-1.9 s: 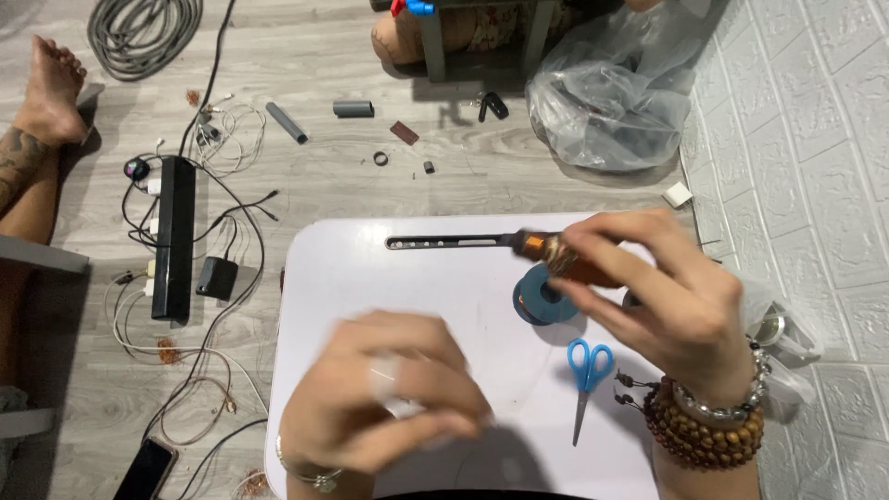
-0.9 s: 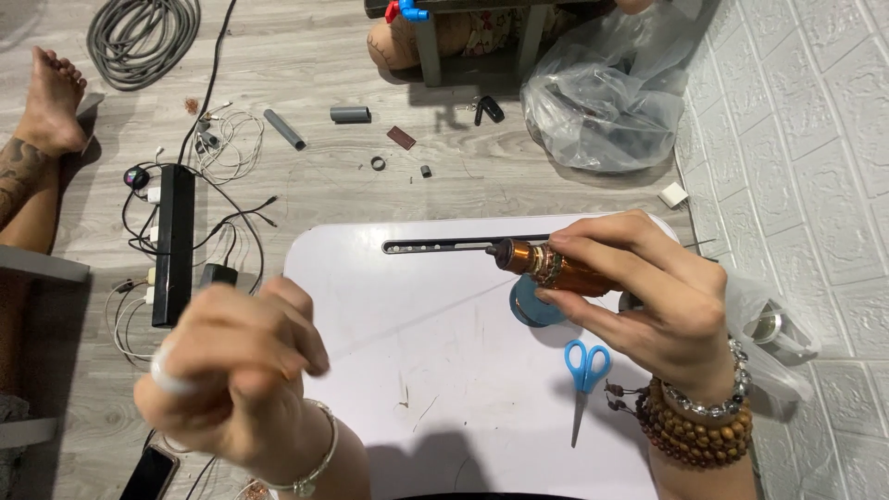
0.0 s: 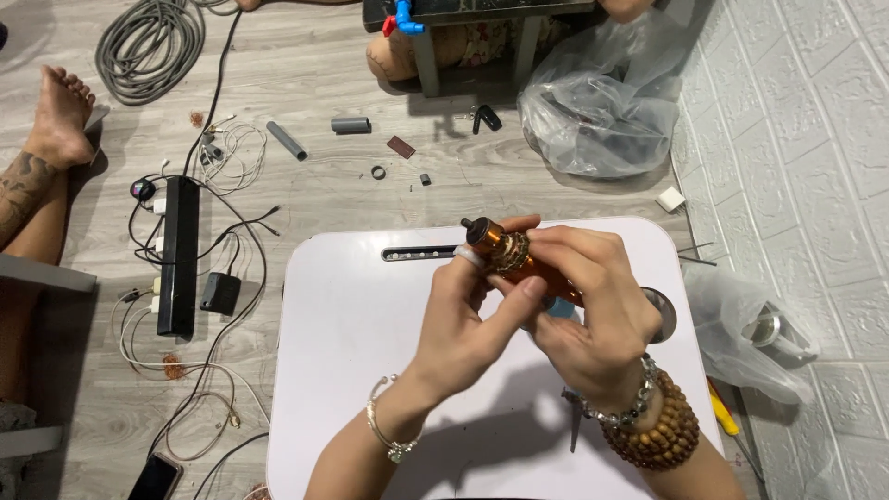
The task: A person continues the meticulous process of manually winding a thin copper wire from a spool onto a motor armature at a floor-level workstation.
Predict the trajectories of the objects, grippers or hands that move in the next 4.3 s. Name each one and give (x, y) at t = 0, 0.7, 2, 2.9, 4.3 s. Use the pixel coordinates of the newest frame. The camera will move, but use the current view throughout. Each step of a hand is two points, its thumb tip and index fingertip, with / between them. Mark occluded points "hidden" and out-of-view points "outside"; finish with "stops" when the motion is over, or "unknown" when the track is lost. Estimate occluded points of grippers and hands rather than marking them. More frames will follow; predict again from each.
copper-wound motor armature: (522, 264) (517, 279) (523, 287) (538, 279) (505, 280)
thin copper wire: (653, 258) (577, 274) hidden (598, 268) (549, 286)
left hand: (538, 281)/(535, 221) (523, 293)/(545, 223) (539, 303)/(534, 226) (525, 281)/(530, 273) (520, 298)/(521, 258)
right hand: (500, 280)/(537, 243) (589, 317)/(591, 287) (700, 326)/(684, 294) (573, 307)/(562, 287) (560, 283)/(562, 273)

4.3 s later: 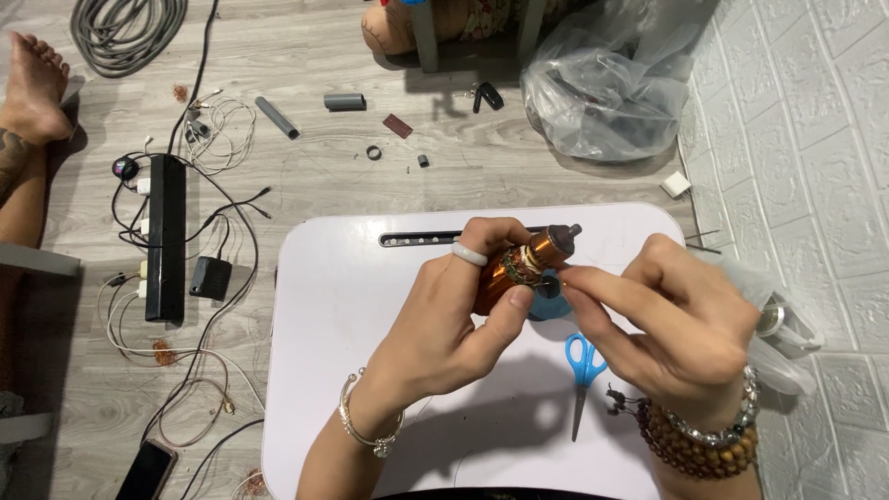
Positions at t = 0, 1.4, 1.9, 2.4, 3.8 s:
thin copper wire: (558, 279) (660, 235) (653, 244) (644, 256) (573, 282)
left hand: (527, 292)/(528, 249) (503, 255)/(525, 254) (489, 231)/(518, 237) (494, 259)/(535, 231) (529, 305)/(548, 255)
right hand: (570, 276)/(573, 265) (764, 209)/(766, 208) unknown

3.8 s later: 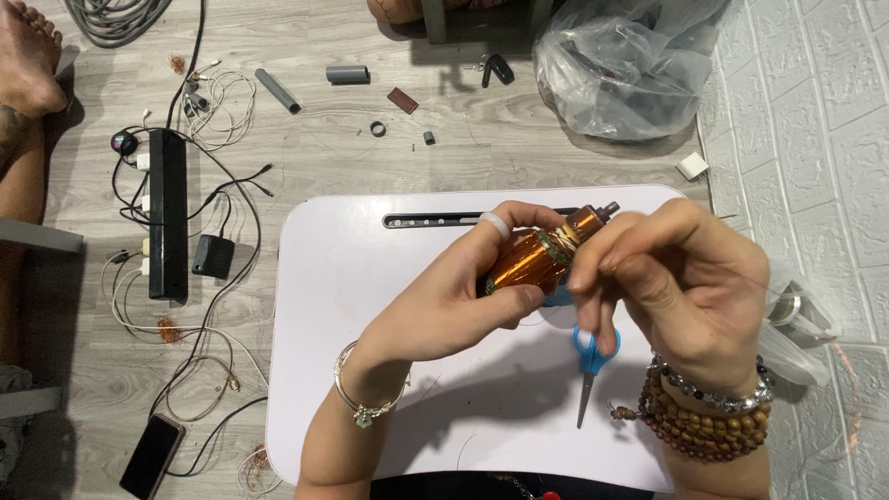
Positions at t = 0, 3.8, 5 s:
copper-wound motor armature: (528, 260) (506, 246) (553, 263)
blue-handled scissors: (589, 369) (589, 369) (679, 372)
left hand: (540, 287)/(562, 234) (509, 273)/(535, 198) (551, 269)/(571, 252)
right hand: (626, 262)/(614, 262) outside/(887, 189) (688, 400)/(693, 366)

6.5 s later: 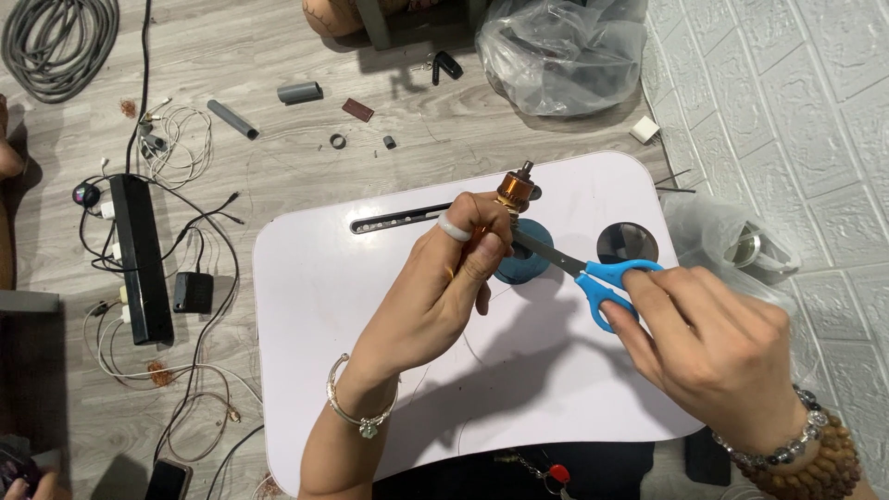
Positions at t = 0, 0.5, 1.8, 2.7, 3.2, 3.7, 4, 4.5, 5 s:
copper-wound motor armature: (503, 226) (506, 226) (477, 276) (478, 265) (433, 227) (400, 223) (397, 226) (406, 240) (457, 318)
blue-handled scissors: (586, 274) (597, 270) (596, 316) (591, 312) (583, 321) stops
thin copper wire: hidden hidden hidden hidden hidden hidden (470, 233) (524, 209) (534, 198)
left hand: (498, 234)/(501, 248) (494, 236)/(505, 250) (484, 296)/(496, 245) (502, 275)/(518, 209) (439, 231)/(449, 164) (377, 197)/(380, 121) (377, 200)/(358, 116) (411, 237)/(413, 139) (495, 333)/(479, 230)
right hand: (601, 295)/(632, 278) (613, 297)/(639, 286) (605, 341)/(630, 339) (599, 334)/(612, 306) (534, 298)/(524, 255) (463, 253)/(444, 232) (486, 223)/(477, 229) (548, 191)/(535, 202) (560, 162)/(554, 169)

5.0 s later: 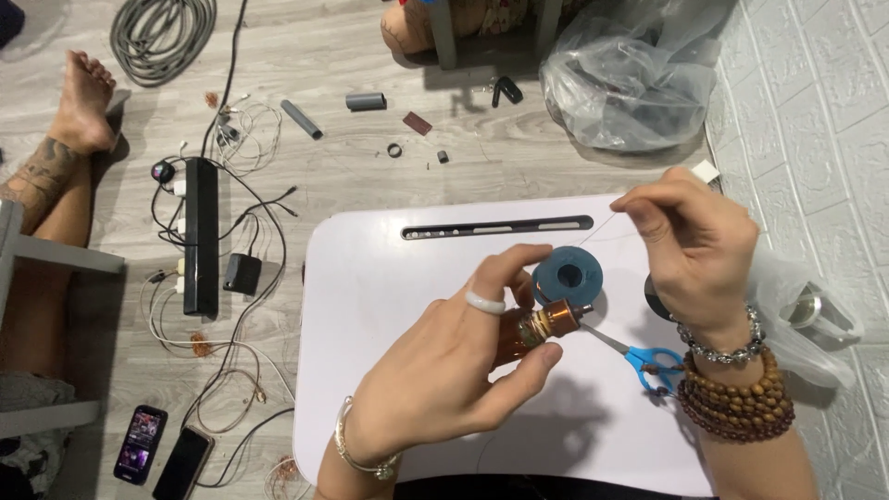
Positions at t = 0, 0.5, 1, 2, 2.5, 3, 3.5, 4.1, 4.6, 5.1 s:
copper-wound motor armature: (517, 333) (517, 331) (513, 314) (502, 308) (499, 312) (507, 310) (516, 310) (529, 318) (547, 322) (540, 315)
thin copper wire: (597, 229) (624, 248) (625, 283) (617, 269) (618, 276) (586, 294) (556, 329) (561, 339) (623, 291) (629, 300)
left hand: (552, 353)/(549, 254) (539, 356)/(529, 289) (524, 336)/(521, 294) (503, 332)/(526, 276) (507, 338)/(522, 292) (518, 333)/(536, 289) (527, 330)/(547, 287) (543, 340)/(559, 291) (559, 347)/(579, 293) (553, 334)/(574, 287)
right hand: (630, 198)/(621, 204) (675, 201)/(655, 217) (660, 277)/(657, 261) (643, 244)/(649, 245) (646, 252)/(649, 249) (601, 319)/(598, 283) (555, 353)/(567, 322) (578, 342)/(577, 335) (585, 344)/(589, 307) (595, 318)/(596, 299)

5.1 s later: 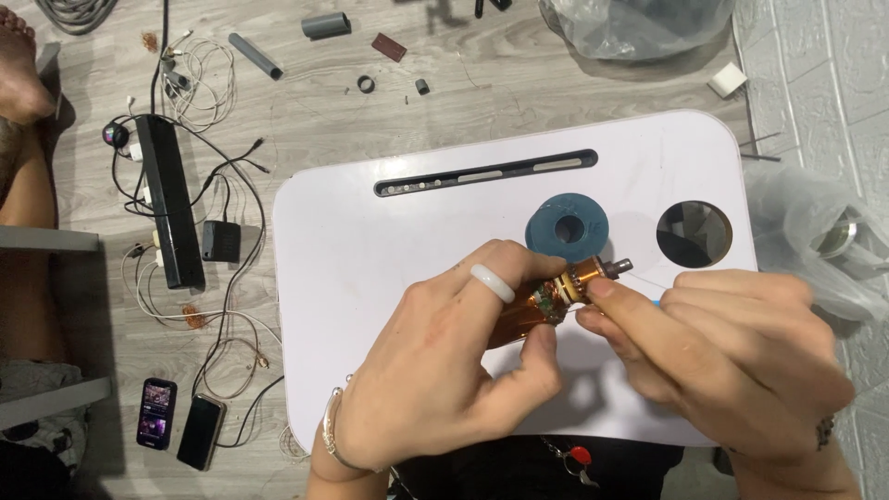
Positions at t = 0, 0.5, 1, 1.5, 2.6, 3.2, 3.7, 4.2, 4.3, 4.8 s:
copper-wound motor armature: (525, 310) (516, 299) (504, 301) (482, 310) (481, 345) (488, 343) (526, 341) (584, 436) (581, 433) hidden
thin copper wire: (639, 279) (595, 284) (579, 274) (569, 288) (584, 282) (593, 311) (626, 322) (603, 355) (588, 342) hidden
left hand: (542, 333)/(567, 273) (528, 303)/(553, 266) (543, 318)/(549, 270) (522, 328)/(522, 273) (518, 367)/(538, 263) (539, 374)/(521, 274) (525, 344)/(525, 321) (579, 420)/(580, 423) (579, 417)/(589, 424) outside
right hand: (596, 301)/(596, 280) (620, 280)/(625, 266) (587, 275)/(593, 257) (592, 288)/(596, 282) (583, 278)/(578, 254) (613, 304)/(622, 295) (638, 318)/(660, 306) (604, 332)/(598, 314) (596, 326)/(588, 317) (852, 322)/(815, 301)

